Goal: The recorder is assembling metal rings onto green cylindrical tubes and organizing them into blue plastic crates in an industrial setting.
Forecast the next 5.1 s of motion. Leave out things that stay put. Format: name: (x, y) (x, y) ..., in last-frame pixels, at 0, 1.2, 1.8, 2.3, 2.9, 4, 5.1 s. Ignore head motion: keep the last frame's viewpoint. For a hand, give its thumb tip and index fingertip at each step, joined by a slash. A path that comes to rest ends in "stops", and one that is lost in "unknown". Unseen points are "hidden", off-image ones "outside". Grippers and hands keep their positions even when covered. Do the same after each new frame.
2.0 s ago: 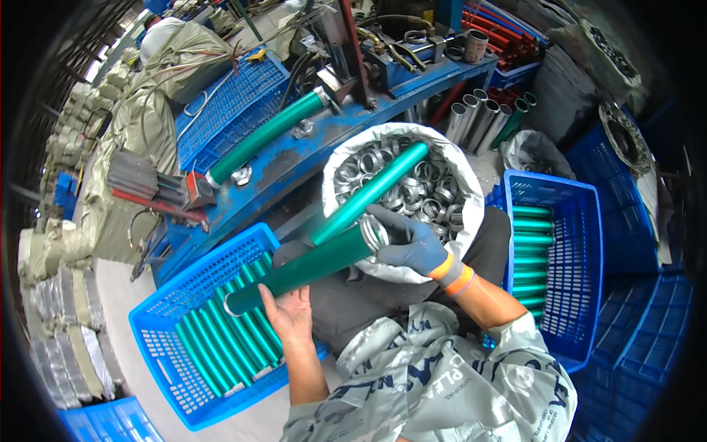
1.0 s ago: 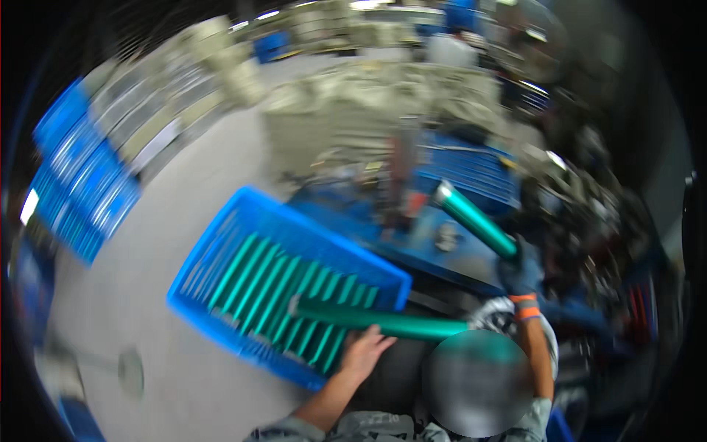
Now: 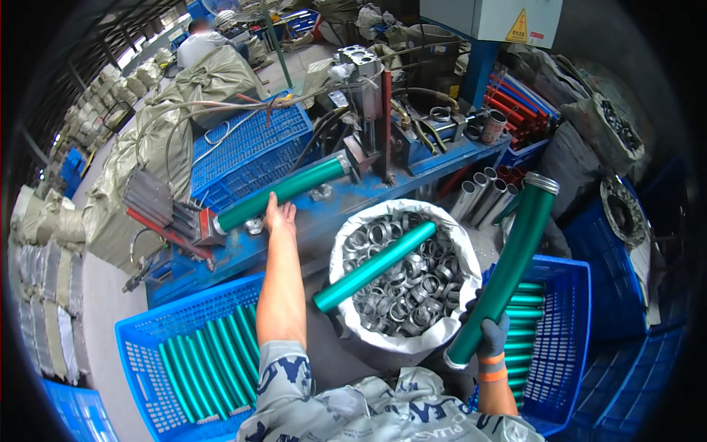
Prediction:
green metal tube: (509, 273) (535, 358) (529, 319) hidden hidden hidden hidden
green metal tube: (374, 266) (374, 266) (374, 266) (365, 266) (337, 335) (340, 317) (339, 340)
silver metal ring: hidden hidden hidden hidden (420, 302) (366, 293) (285, 312)
left hand: (272, 191)/(276, 197) (270, 235)/(274, 235) (388, 271)/(376, 248) (360, 306)/(356, 273) (328, 358)/(332, 323) (349, 369)/(338, 331) (268, 303)/(286, 288)
right hand: (487, 324)/(488, 291) (514, 355)/(511, 362) (513, 311)/(509, 312) (440, 313)/(436, 309) (431, 304)/(423, 304) (404, 337)/(395, 299) (385, 393)/(380, 361)

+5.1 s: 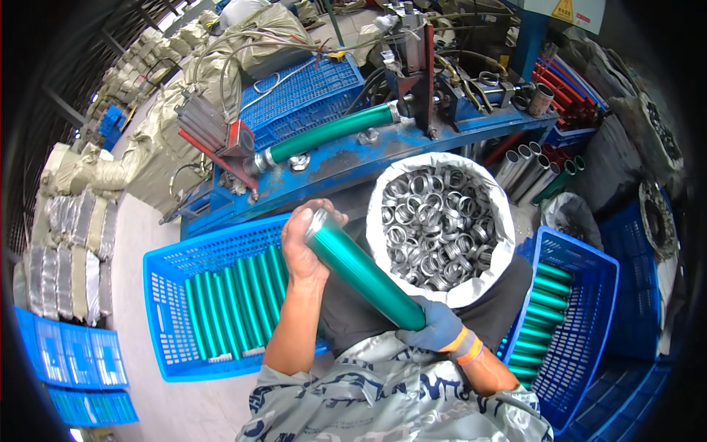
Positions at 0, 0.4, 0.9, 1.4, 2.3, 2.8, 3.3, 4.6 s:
green metal tube: (329, 131) (329, 131) (329, 131) (329, 131) (329, 131) (329, 131) (329, 131) (573, 221)
green metal tube: (365, 276) (367, 275) (339, 262) (320, 292) (377, 254) (361, 258) (320, 236) (339, 120)
silver metal ring: (394, 112) (394, 112) (394, 112) (394, 112) (394, 112) (394, 112) (394, 112) (500, 307)
silver metal ring: (316, 224) (322, 219) (322, 214) (256, 228) (249, 269) (244, 267) (243, 270) (260, 160)
silver metal ring: hidden hidden hidden hidden (447, 261) (433, 256) (383, 224) (393, 112)
left hand: (301, 212)/(321, 202) (307, 226)/(326, 198) (374, 262)/(357, 242) (301, 255)/(307, 249) (298, 263)/(311, 255) (300, 268)/(311, 255) (270, 263)/(287, 253) (318, 127)/(321, 137)
right hand: (401, 335)/(402, 301) (398, 337)/(391, 303) (450, 265)/(457, 248) (465, 269)/(468, 265) (441, 285)/(449, 239) (438, 268)/(435, 237) (414, 184)/(407, 177) (530, 277)/(535, 257)

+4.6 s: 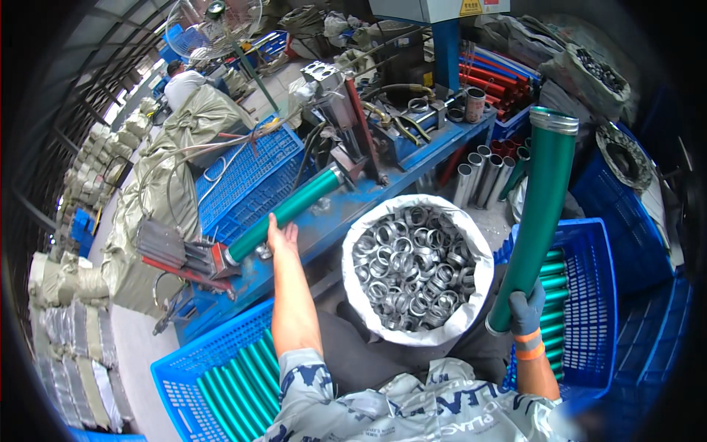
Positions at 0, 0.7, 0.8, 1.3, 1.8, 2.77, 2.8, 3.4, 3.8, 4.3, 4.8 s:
green metal tube: (538, 221) (521, 234) (522, 233) (523, 234) (526, 234) (536, 239) (543, 246) (561, 336) (526, 325) hidden hidden
silver metal ring: (494, 327) (484, 341) (485, 339) (485, 338) (488, 336) (494, 339) (500, 342) (520, 347) hidden hidden hidden
silver metal ring: (229, 257) (233, 250) (235, 251) (235, 251) (237, 252) (239, 249) (244, 246) hidden hidden hidden (233, 251)
left hand: (271, 212)/(278, 218) (275, 208)/(282, 213) (276, 210)/(283, 215) (289, 202)/(293, 207) (287, 201)/(294, 208) (290, 202)/(298, 209) (293, 201)/(300, 209) (305, 270)/(303, 268) (274, 325)/(268, 327) (327, 384)/(328, 389) (321, 372)/(307, 375)
right hand: (511, 295)/(511, 273) (504, 300)/(500, 282) (504, 298)/(499, 276) (505, 297)/(502, 275) (509, 293)/(505, 279) (517, 295)/(515, 278) (526, 295)/(524, 280) (550, 327)/(548, 338) (519, 318)/(518, 325) (468, 284)/(468, 265) (435, 318)/(436, 294)

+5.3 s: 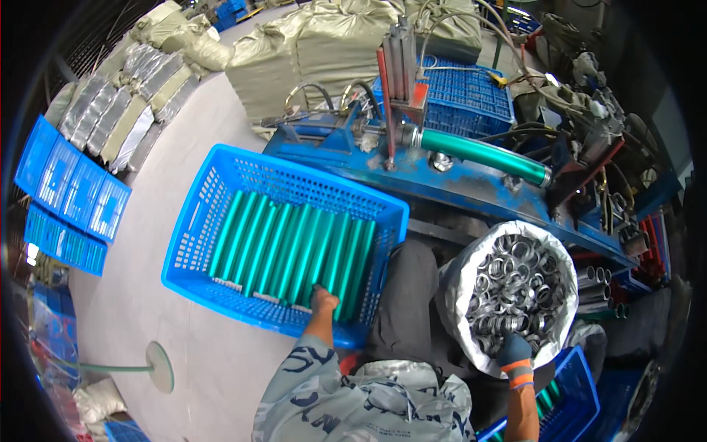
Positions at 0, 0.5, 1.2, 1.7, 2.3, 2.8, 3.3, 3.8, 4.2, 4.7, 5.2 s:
green metal tube: (484, 154) (484, 154) (484, 154) (484, 154) (484, 154) (484, 154) (484, 154) (484, 154) (490, 157) (539, 143) (603, 351)
green metal tube: (334, 260) (349, 236) (486, 325) (479, 321) (466, 291) (494, 318) (482, 306) (455, 272) (429, 245) (443, 241) (509, 161)
silver metal ring: (416, 138) (416, 138) (416, 138) (416, 138) (416, 138) (416, 138) (416, 138) (416, 138) (417, 139) (492, 44) (653, 305)
silver metal ring: (547, 177) (547, 177) (547, 177) (547, 177) (547, 177) (547, 177) (547, 177) (547, 177) (550, 179) (549, 281) (518, 395)
silver metal ring: hidden hidden (576, 361) (561, 350) (503, 194) (432, 266) (420, 259) (392, 246) (351, 221) (374, 208) (444, 137)
silver metal ring: hidden hidden (551, 349) (542, 342) (552, 351) (542, 352) (534, 338) (542, 300) (523, 263) (524, 261) (573, 188)
left hand: (350, 296)/(327, 283) (368, 276)/(358, 261) (474, 338)/(503, 317) (472, 332)/(503, 311) (482, 305)/(479, 274) (457, 289)/(468, 281) (453, 290)/(462, 278) (419, 255)/(432, 252) (393, 242)/(404, 237) (421, 239)/(426, 236) (503, 150)/(498, 155)
right hand: (506, 351)/(509, 343) (520, 357)/(524, 348) (537, 360)/(549, 334) (524, 351)/(536, 329) (564, 364)/(559, 342) (532, 365)/(547, 338) (526, 352)/(536, 329) (539, 310)/(543, 283) (529, 180)/(539, 160) (563, 224)/(579, 198) (560, 381)/(577, 362)

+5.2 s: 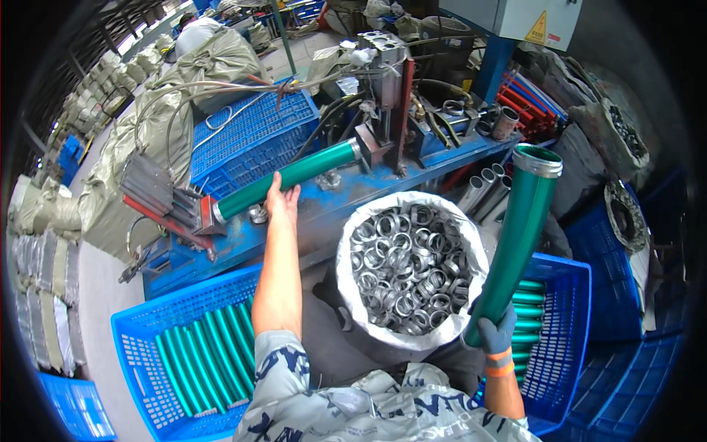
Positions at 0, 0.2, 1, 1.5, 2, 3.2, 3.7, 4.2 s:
green metal tube: (514, 249) (520, 252) (535, 381) (505, 368) hidden hidden hidden hidden
green metal tube: hidden hidden hidden hidden hidden (229, 335) (339, 321) (337, 337)
silver metal ring: (537, 161) (548, 164) (580, 365) hidden hidden hidden hidden hidden
silver metal ring: (467, 343) (470, 344) (489, 393) hidden hidden hidden hidden hidden
silver metal ring: hidden hidden hidden hidden hidden hidden (428, 293) (418, 306)
left hand: (276, 173)/(280, 176) (278, 176)/(283, 180) (276, 268)/(275, 263) (297, 277)/(290, 273) (260, 336)/(248, 337) (258, 342)/(247, 336) (312, 347)/(311, 317) (314, 363)/(315, 333)
right hand: (480, 320)/(487, 288) (487, 323)/(490, 291) (527, 382)/(523, 390) (491, 360)/(485, 365) (523, 319)/(527, 311) (398, 272)/(402, 240) (431, 311)/(438, 254) (433, 312)/(417, 297)

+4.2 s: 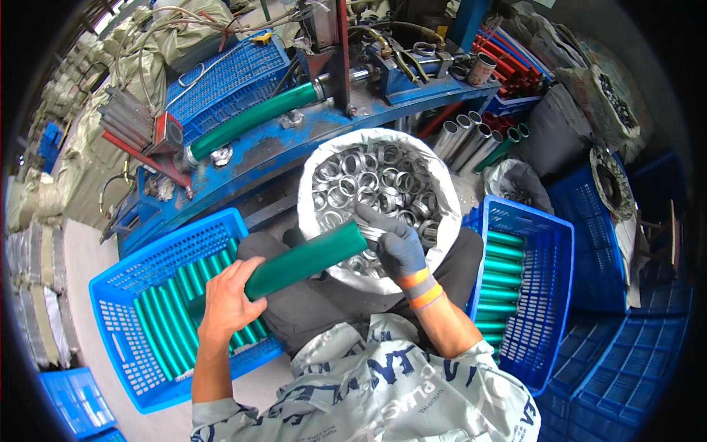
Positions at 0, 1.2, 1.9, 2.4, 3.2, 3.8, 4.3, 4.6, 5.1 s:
green metal tube: (285, 269) (312, 272) (292, 261) (313, 287) (313, 288) (211, 227) (196, 244) (195, 239) (189, 248)
silver metal ring: (369, 232) (366, 239) (254, 221) (257, 264) (252, 254) (214, 187) (177, 181) (182, 203) (258, 215)
silver metal ring: hidden hidden hidden hidden hidden hidden hidden (367, 207) (348, 225)
left hand: (261, 298)/(261, 264) (277, 312)/(272, 282) (333, 298)/(303, 246) (289, 281)/(257, 190) (279, 278)/(261, 202) (240, 245)/(180, 222) (230, 248)/(187, 219) (230, 253)/(186, 227) (218, 249)/(186, 222)
right hand: (386, 239)/(369, 223) (371, 258)/(370, 205) (338, 331)/(319, 273) (348, 335)/(338, 306) (360, 344)/(339, 320) (343, 209)/(345, 185) (350, 212)/(353, 203) (355, 217)/(359, 209) (370, 216)/(348, 211)

